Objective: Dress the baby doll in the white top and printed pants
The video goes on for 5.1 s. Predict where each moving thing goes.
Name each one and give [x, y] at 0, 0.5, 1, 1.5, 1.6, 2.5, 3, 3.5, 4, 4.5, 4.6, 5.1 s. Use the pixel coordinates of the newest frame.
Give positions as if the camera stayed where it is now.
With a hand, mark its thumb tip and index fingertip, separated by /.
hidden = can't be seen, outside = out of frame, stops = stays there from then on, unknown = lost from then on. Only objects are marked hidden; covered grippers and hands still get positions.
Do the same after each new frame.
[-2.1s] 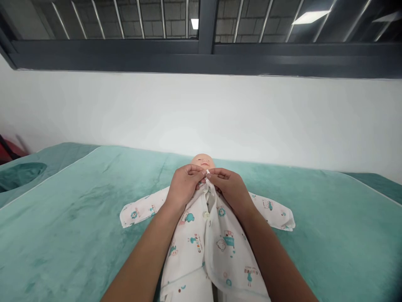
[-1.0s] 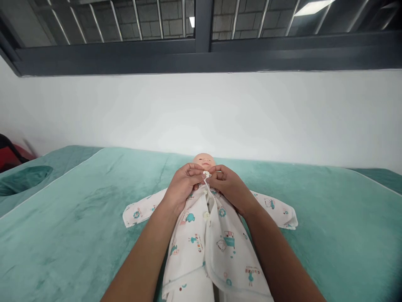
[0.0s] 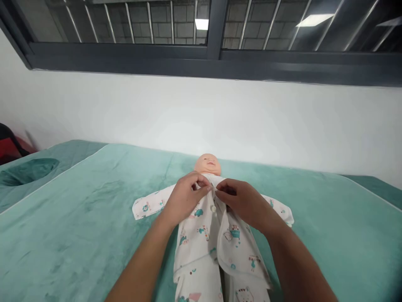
white printed baby top: [212, 225] [213, 227] [218, 224] [217, 225] [217, 225] [216, 225] [210, 228] [217, 230] [219, 230] [219, 232] [220, 232] [219, 235]
left hand: [211, 188]/[212, 191] [210, 182]/[208, 187] [217, 186]/[216, 187] [219, 187]/[214, 192] [220, 188]/[215, 191] [215, 186]/[214, 186] [215, 206]/[214, 210] [219, 219]/[217, 220] [223, 215]/[219, 213] [223, 214]/[217, 212] [223, 213]/[219, 213] [224, 216]/[218, 209]
right hand: [218, 192]/[220, 200] [216, 199]/[217, 205] [225, 188]/[221, 194] [223, 189]/[220, 193] [222, 189]/[220, 193] [219, 194]/[220, 191] [217, 218]/[227, 225] [226, 210]/[232, 220] [226, 209]/[227, 214] [227, 209]/[229, 215] [227, 209]/[228, 216] [229, 210]/[230, 220]

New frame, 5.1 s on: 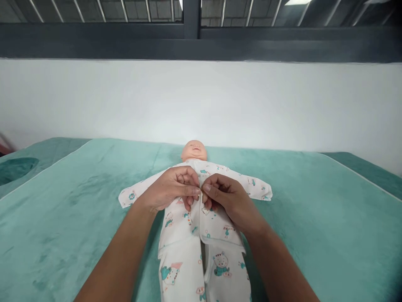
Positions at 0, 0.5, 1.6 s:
white printed baby top: [199, 210] [200, 209] [200, 199]
left hand: [202, 191]/[197, 186] [203, 191]/[199, 186] [153, 196]/[154, 183]
right hand: [205, 185]/[207, 195] [202, 199]/[202, 194] [236, 176]/[237, 169]

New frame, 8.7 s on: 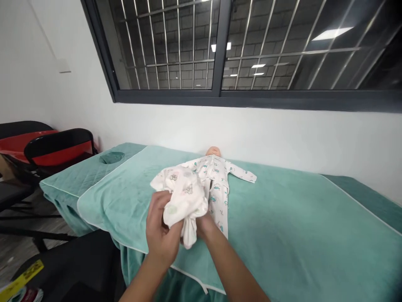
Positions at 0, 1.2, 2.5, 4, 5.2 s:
crumpled white baby garment: [182, 197] [277, 205] stops
left hand: [180, 209]/[178, 199] [206, 157]/[208, 156] [209, 158]/[213, 156] [208, 158]/[213, 154] [210, 159]/[214, 158]

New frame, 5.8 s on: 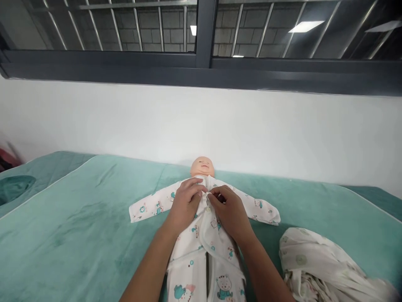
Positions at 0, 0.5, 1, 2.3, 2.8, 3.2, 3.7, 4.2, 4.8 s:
white printed baby top: [205, 220] [208, 221] [204, 218] [204, 200] [203, 199] [204, 199] [204, 199] [204, 197] [237, 210]
left hand: [200, 192]/[209, 193] [202, 203]/[205, 200] [201, 214]/[209, 212] [196, 209]/[202, 207] [195, 211]/[207, 206] [196, 212]/[206, 208] [196, 211]/[203, 209] [197, 209]/[205, 207] [154, 190]/[156, 192]
right hand: [213, 195]/[210, 199] [223, 196]/[226, 202] [214, 218]/[221, 228] [206, 217]/[215, 230] [211, 212]/[211, 222] [210, 209]/[216, 221] [213, 211]/[209, 219] [212, 209]/[209, 214] [263, 203]/[259, 204]

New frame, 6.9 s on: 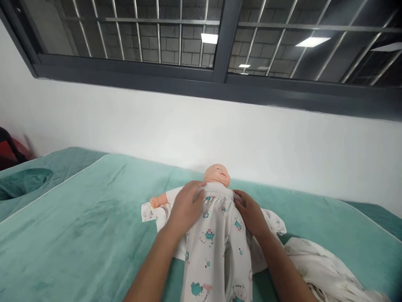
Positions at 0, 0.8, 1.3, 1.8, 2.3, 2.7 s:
white printed baby top: [168, 220] [250, 233] [251, 229] stops
printed baby pants: [219, 247] [219, 247] [212, 268] outside outside outside
left hand: [201, 191]/[207, 186] [226, 200]/[224, 192] [211, 202]/[210, 196] [181, 235]/[184, 235] outside/[176, 292] outside
right hand: [237, 197]/[232, 190] [259, 205]/[252, 197] [224, 208]/[222, 200] [223, 242]/[233, 243] [233, 298]/[232, 275] outside

